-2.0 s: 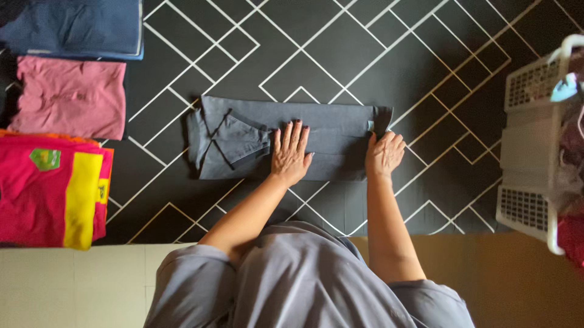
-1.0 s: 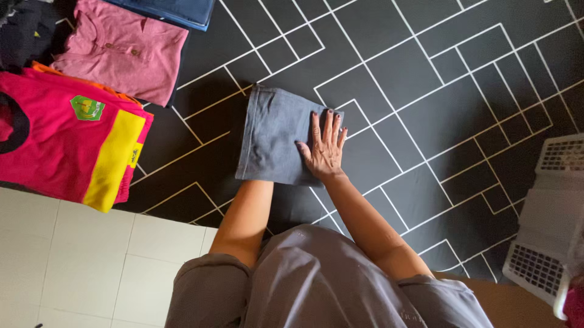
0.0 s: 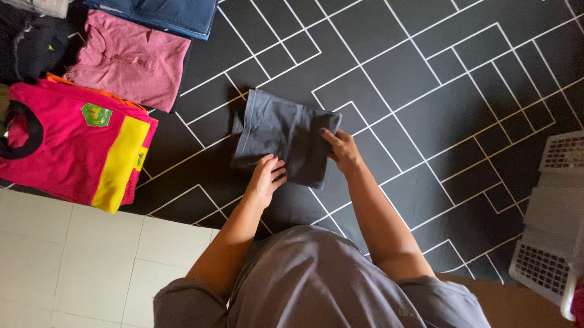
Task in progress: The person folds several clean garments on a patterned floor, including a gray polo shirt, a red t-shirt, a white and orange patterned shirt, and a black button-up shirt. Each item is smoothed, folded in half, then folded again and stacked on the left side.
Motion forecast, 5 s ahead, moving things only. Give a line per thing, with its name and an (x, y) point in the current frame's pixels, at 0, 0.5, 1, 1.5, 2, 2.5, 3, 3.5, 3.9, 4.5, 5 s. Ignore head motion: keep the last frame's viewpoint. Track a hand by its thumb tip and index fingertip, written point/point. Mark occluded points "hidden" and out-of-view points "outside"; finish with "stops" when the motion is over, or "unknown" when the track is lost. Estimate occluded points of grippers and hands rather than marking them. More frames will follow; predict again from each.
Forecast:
gray polo shirt: (287, 138) (289, 114) (300, 141) (300, 141) (297, 136) (298, 141) (295, 137) (296, 136) (298, 145) (298, 145) (312, 157)
left hand: (274, 157)/(275, 154) (228, 109)/(254, 95) (296, 151)/(300, 132) (269, 129)/(265, 112) (271, 95)/(266, 86) (275, 92)/(271, 90) (275, 91)/(271, 85) (280, 96)/(283, 92) (295, 122)/(292, 97) (272, 183)/(270, 178) (282, 165)/(302, 157)
right hand: (325, 132)/(323, 131) (315, 168)/(299, 159) (327, 158)/(340, 133) (344, 139)/(354, 118) (352, 143)/(355, 127) (301, 87)/(295, 78) (288, 84)/(281, 80) (288, 77)/(285, 73) (311, 142)/(324, 112) (344, 170)/(341, 168) (339, 177)/(336, 167)

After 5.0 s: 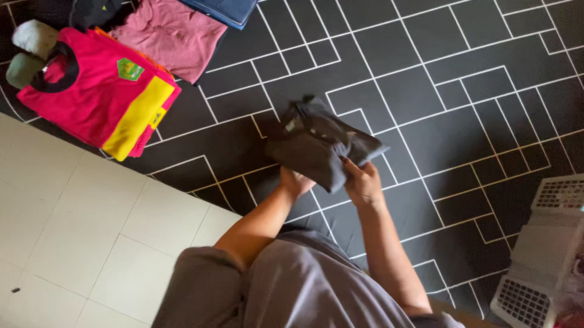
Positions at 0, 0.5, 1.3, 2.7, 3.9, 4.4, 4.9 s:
gray polo shirt: (324, 144) (283, 99) outside (144, 5) outside stops
left hand: (295, 146)/(314, 144) (225, 72)/(246, 60) outside outside outside (275, 101)/(277, 69) (357, 158)/(369, 132)
right hand: (347, 162)/(345, 153) (312, 135)/(316, 117) (234, 27)/outside (194, 40)/(205, 19) (160, 45)/outside (311, 125)/(331, 104) (466, 194)/(504, 191)

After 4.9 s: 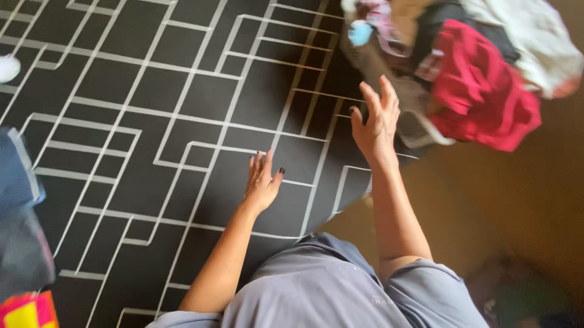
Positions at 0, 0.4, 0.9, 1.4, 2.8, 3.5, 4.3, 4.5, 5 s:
red t-shirt: (479, 89) (496, 92) (518, 95) (425, 141) (258, 169) (266, 129) (251, 157) (249, 163) (258, 189)
left hand: (282, 172)/(269, 149) (341, 146)/(331, 124) (360, 149)/(352, 128) (344, 152)/(343, 124) (170, 173)/(160, 157) (176, 118)/(171, 109) (237, 222)/(224, 224) (225, 234)/(214, 234) (216, 258)/(201, 258)
right hand: (356, 111)/(365, 85) (436, 105)/(455, 82) (447, 95)/(472, 79) (344, 159)/(337, 157) (341, 137)/(337, 133) (290, 182)/(286, 171) (322, 148)/(329, 140) (322, 153)/(329, 143) (344, 176)/(346, 167)

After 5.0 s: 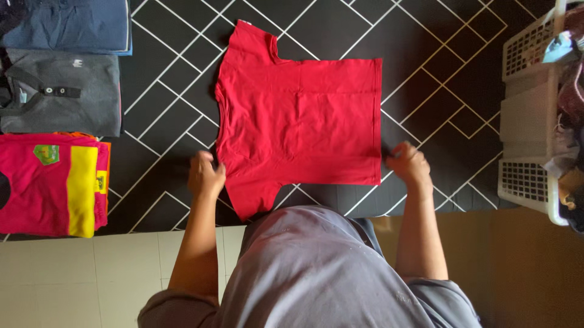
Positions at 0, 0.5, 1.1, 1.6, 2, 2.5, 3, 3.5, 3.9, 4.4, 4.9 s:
red t-shirt: (297, 121) (307, 128) (294, 97) (297, 102) (297, 102) (297, 102) (297, 106) (301, 97) (302, 94) (304, 92) (305, 101)
left hand: (223, 164)/(209, 157) (232, 81)/(224, 81) (210, 52)/(205, 55) (269, 112)/(254, 87) (291, 142)/(283, 117) (241, 174)/(246, 154) (241, 179)/(256, 169) (241, 138)/(245, 136) (237, 114)/(232, 119) (235, 117)/(227, 118) (240, 127)/(230, 120)
right hand: (389, 157)/(397, 150) (389, 74)/(397, 74) (371, 42)/(381, 44) (313, 110)/(327, 84) (326, 128)/(341, 104) (379, 152)/(394, 135) (366, 157)/(360, 146) (383, 139)/(380, 135) (379, 103)/(378, 116) (379, 112)/(385, 123) (384, 116)/(390, 121)

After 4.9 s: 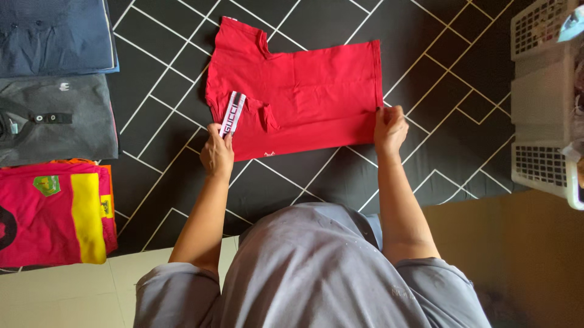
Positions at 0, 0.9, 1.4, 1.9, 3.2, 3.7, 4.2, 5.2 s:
red t-shirt: (296, 100) (293, 106) (293, 106) (293, 106) (288, 105) (294, 122) (296, 124) (299, 126)
left hand: (230, 133)/(219, 128) (241, 149)/(229, 132) (234, 148)/(211, 132) (261, 128)/(248, 107) (228, 43)/(219, 32) (241, 141)/(247, 133) (242, 143)/(244, 128) (217, 97)/(212, 96)
right hand: (380, 107)/(386, 113) (378, 121)/(391, 102) (345, 140)/(362, 114) (281, 125)/(277, 100) (357, 64)/(357, 55) (376, 105)/(370, 95) (384, 111)/(371, 99) (378, 86)/(381, 84)

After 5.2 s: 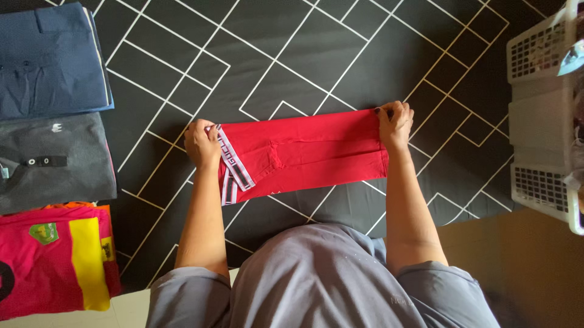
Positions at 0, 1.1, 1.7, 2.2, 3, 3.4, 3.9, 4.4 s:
red t-shirt: (301, 153) (306, 149) (314, 150) (263, 160) (259, 158) (261, 163) stops
left hand: (216, 126)/(210, 125) (296, 149)/(279, 122) (320, 167)/(312, 140) (310, 162)/(301, 138) (232, 149)/(231, 139) (224, 157)/(213, 138) (247, 165)/(229, 143) (249, 187)/(232, 167)
right hand: (380, 110)/(383, 109) (396, 130)/(405, 131) (396, 123)/(391, 124) (286, 143)/(285, 134) (291, 115)/(285, 111) (294, 126)/(289, 111) (285, 150)/(301, 123) (313, 168)/(322, 146)

